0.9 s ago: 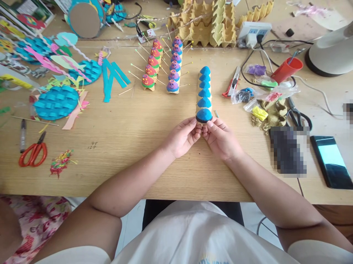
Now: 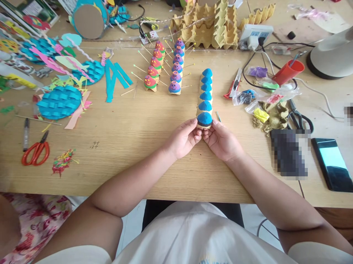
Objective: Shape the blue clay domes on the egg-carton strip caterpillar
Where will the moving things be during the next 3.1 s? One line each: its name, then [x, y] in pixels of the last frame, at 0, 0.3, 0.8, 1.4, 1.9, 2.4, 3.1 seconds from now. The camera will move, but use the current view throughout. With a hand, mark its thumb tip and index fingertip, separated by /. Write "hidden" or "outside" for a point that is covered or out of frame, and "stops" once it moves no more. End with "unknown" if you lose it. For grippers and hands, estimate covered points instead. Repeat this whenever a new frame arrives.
egg-carton strip with blue clay domes: [206, 99] [206, 99] [206, 99] [209, 79] stops
left hand: [201, 116]/[202, 124] [199, 116]/[199, 122] [197, 118]/[201, 121] [201, 100]/[205, 101] [202, 100]/[205, 102] stops
right hand: [211, 117]/[206, 124] [211, 118]/[206, 125] [211, 118]/[207, 123] [211, 97]/[211, 101] [217, 95]/[214, 105] stops

